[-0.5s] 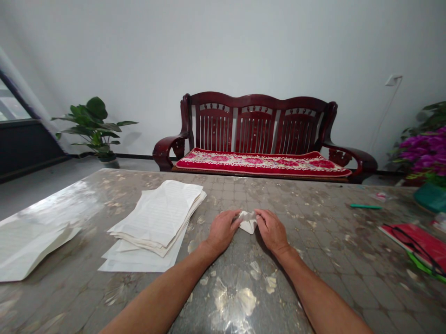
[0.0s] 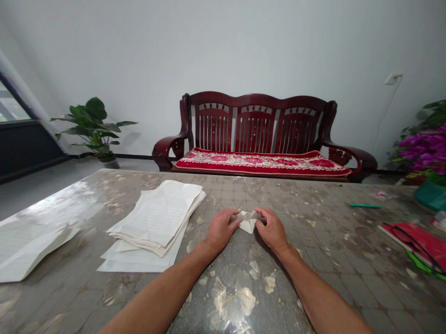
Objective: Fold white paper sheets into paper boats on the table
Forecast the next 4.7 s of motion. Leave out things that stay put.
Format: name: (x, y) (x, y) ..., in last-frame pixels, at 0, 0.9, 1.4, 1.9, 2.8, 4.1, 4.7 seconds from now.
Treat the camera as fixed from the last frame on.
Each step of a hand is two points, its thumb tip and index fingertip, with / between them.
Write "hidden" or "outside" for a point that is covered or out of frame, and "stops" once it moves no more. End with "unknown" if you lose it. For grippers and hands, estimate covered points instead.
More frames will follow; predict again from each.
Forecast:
white folded paper boat: (248, 222) (246, 224) (245, 221) (244, 213) (243, 212) (238, 214) (245, 219)
left hand: (239, 219)/(240, 215) (235, 216)/(238, 216) (237, 215)/(239, 216) (229, 209)/(231, 207) (223, 201)/(223, 204) (226, 202)/(228, 205) (245, 221)/(244, 218)
right hand: (259, 221)/(253, 210) (255, 217)/(250, 216) (254, 217)/(250, 217) (259, 213)/(256, 211) (263, 211)/(261, 210) (252, 216)/(250, 211) (250, 219)/(251, 223)

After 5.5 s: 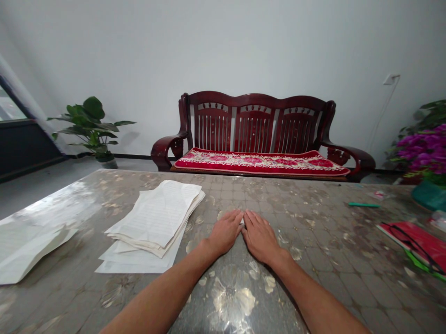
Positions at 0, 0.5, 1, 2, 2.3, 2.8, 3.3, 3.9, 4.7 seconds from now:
white folded paper boat: (242, 221) (244, 218) (245, 215) (245, 212) stops
left hand: (241, 226)/(245, 216) (237, 227)/(237, 212) (229, 213)/(232, 206) (229, 209)/(229, 200) (227, 207)/(228, 200) (226, 205)/(227, 200) (226, 209)/(229, 205) stops
right hand: (243, 228)/(243, 214) (253, 227)/(253, 212) (260, 219)/(257, 205) (262, 213)/(258, 207) (262, 212)/(258, 206) (263, 209)/(259, 205) (265, 207)/(262, 203) (264, 215)/(258, 210) (267, 215)/(260, 206)

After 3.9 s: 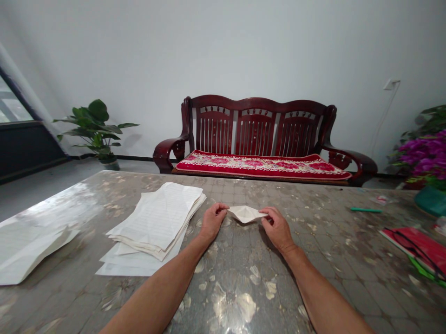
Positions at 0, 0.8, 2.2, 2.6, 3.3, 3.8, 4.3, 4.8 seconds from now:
left hand: (225, 212)/(228, 210) (227, 211)/(229, 211) (228, 217)/(234, 215) (227, 216)/(234, 215) (236, 224)/(239, 222) (239, 229)/(244, 225) (237, 225)/(243, 219) (236, 222)/(241, 220)
right hand: (265, 219)/(259, 213) (268, 219)/(260, 210) (255, 219)/(252, 224) (255, 220)/(254, 222) (271, 222)/(261, 206) (265, 230)/(254, 214) (255, 225)/(253, 223) (265, 219)/(262, 218)

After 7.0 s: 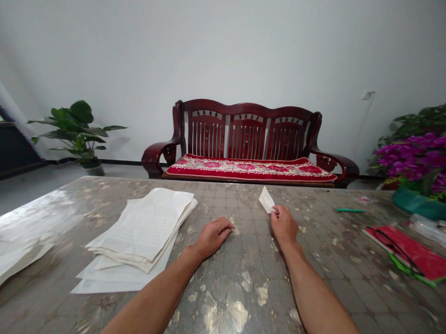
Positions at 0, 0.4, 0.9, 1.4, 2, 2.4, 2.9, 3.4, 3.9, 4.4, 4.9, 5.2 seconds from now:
white folded paper boat: (267, 200) (267, 200) (260, 201) (258, 215) (264, 212) (262, 211) (261, 203) (270, 201) stops
left hand: (229, 230)/(234, 232) (229, 230)/(234, 232) (229, 230)/(233, 232) (225, 228)/(232, 211) (236, 238)/(245, 222) (236, 238)/(246, 223) (235, 235)/(245, 225) (235, 235)/(244, 231) stops
right hand: (276, 212)/(272, 209) (275, 212)/(273, 206) (277, 214)/(272, 212) (275, 213)/(270, 206) (253, 221)/(250, 221) (251, 222)/(251, 213) (268, 216)/(262, 210) (279, 214)/(273, 209) (279, 213)/(273, 205) stops

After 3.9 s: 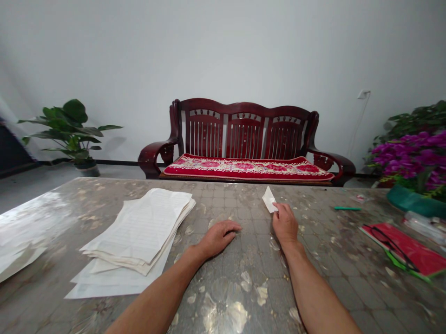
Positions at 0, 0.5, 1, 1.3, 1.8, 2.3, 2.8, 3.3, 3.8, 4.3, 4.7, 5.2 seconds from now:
white paper sheet: (142, 225) (142, 225) (142, 225) (142, 225) (142, 225) (142, 225) (142, 225) (142, 225) (142, 225) (136, 215) (122, 221) (122, 221)
left hand: (233, 235)/(242, 232) (233, 236)/(242, 232) (234, 236)/(241, 233) (234, 235)/(242, 233) (234, 236)/(242, 233) (233, 236)/(242, 234) (235, 238)/(243, 236) (178, 221)/(181, 216) (158, 228)/(156, 222) (145, 222)/(149, 224) (145, 220)/(150, 221) (159, 224)/(156, 222)
right hand: (277, 212)/(272, 204) (279, 211)/(275, 203) (280, 212)/(272, 204) (280, 213)/(273, 202) (282, 215)/(278, 201) (293, 219)/(294, 210) (298, 223)/(299, 218) (258, 229)/(253, 230) (245, 231)/(237, 231) stops

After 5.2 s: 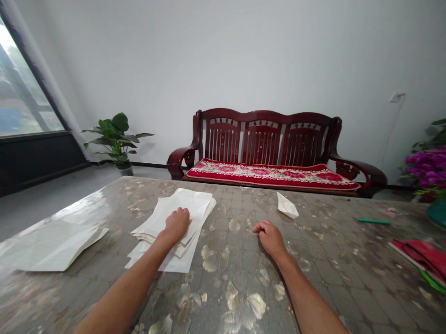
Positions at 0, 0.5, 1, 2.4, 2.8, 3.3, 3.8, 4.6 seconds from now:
white paper sheet: (176, 210) (176, 210) (176, 210) (176, 210) (174, 212) (188, 205) (234, 216) (236, 214)
stack of white paper sheets: (175, 234) (175, 234) (175, 234) (175, 234) (175, 234) (175, 234) (175, 234) (155, 228)
left hand: (188, 219)/(186, 217) (181, 216)/(183, 219) (204, 215)/(195, 205) (199, 216)/(194, 209) (195, 215)/(194, 209) (197, 215)/(199, 217) (225, 236)/(234, 230) (182, 230)/(188, 215)
right hand: (263, 234)/(255, 233) (263, 235)/(255, 234) (263, 234)/(255, 234) (263, 234)/(255, 234) (263, 234)/(254, 233) (264, 230)/(256, 218) (258, 227)/(253, 224) (259, 230)/(252, 228)

